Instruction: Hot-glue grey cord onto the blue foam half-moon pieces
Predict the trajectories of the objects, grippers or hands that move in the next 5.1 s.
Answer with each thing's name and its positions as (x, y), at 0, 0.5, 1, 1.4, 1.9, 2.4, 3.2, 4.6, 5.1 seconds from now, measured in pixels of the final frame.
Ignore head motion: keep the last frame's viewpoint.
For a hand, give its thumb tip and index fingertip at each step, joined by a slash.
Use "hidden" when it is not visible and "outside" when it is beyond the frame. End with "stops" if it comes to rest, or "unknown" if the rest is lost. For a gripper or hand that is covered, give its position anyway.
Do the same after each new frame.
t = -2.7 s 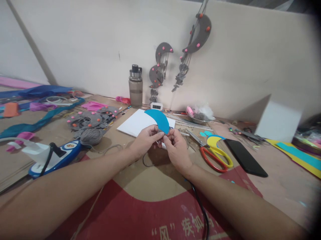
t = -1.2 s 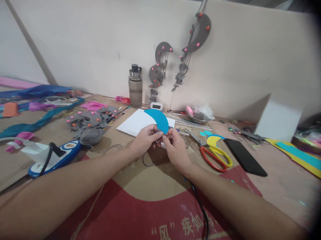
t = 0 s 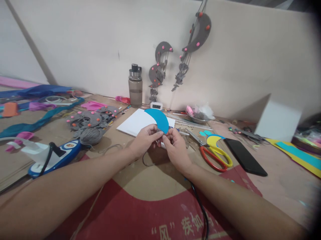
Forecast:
blue foam half-moon: (160, 118) (160, 118) (161, 118) (160, 118) (160, 118) (161, 118) (158, 117) (128, 90) (135, 94)
grey cord: (143, 161) (143, 161) (144, 162) (143, 162) (143, 162) (144, 162) (143, 161) (216, 92) (150, 177)
left hand: (164, 132)/(160, 135) (164, 132)/(160, 136) (164, 132)/(160, 136) (165, 133)/(161, 135) (165, 132)/(160, 136) (165, 132)/(161, 136) (163, 130)/(160, 132) (138, 103)/(137, 105) (145, 109)/(143, 110)

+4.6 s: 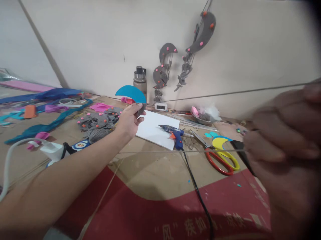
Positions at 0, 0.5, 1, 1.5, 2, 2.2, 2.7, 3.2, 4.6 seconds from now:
blue foam half-moon: (132, 93) (140, 97) (72, 49) (145, 112) (146, 114) (146, 113) (148, 113) stops
blue hot glue gun: (175, 135) (175, 133) (174, 134) (177, 132) (185, 121) (185, 118) (170, 128) stops
grey cord: (221, 94) (153, 178) (144, 184) (154, 174) (153, 175) (154, 174) stops
left hand: (142, 106)/(142, 107) (149, 112)/(147, 112) (96, 73)/(97, 75) (152, 124)/(151, 127) (151, 124)/(151, 128) (151, 124)/(150, 127) (152, 126)/(151, 128) (153, 127)/(153, 131) (151, 124)/(151, 127)

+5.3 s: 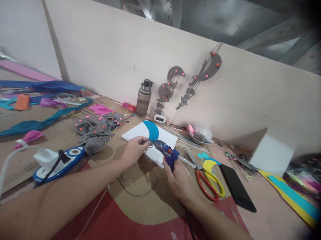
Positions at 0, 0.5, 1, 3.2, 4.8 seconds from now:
blue foam half-moon: (152, 129) (151, 129) (151, 126) (162, 137) (162, 140)
left hand: (151, 143)/(150, 145) (151, 142)/(150, 145) (151, 139)/(151, 140) (162, 151)/(161, 154) (163, 154)/(159, 152)
right hand: (166, 160)/(163, 153) (169, 158)/(165, 156) (173, 154)/(175, 155) unknown

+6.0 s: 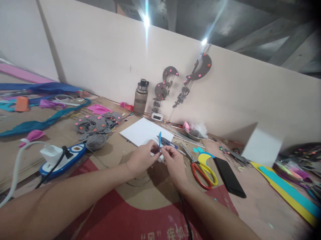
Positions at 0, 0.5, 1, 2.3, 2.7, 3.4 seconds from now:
blue foam half-moon: (160, 139) (169, 141) (168, 142) (137, 119) (141, 122) (151, 128)
blue hot glue gun: (167, 143) hidden hidden (166, 148) (173, 140) (174, 143)
grey cord: (140, 185) (139, 185) (139, 182) (146, 172) (145, 173) (146, 178)
left hand: (160, 152)/(157, 151) (160, 148)/(157, 147) (161, 146)/(159, 148) (133, 124)/(134, 126) (136, 127)/(136, 129) (144, 132)/(144, 135)
right hand: (163, 149)/(161, 151) (162, 150)/(161, 150) (163, 151)/(160, 152) (167, 158)/(173, 152) (175, 149)/(178, 141) (176, 152)/(178, 144)

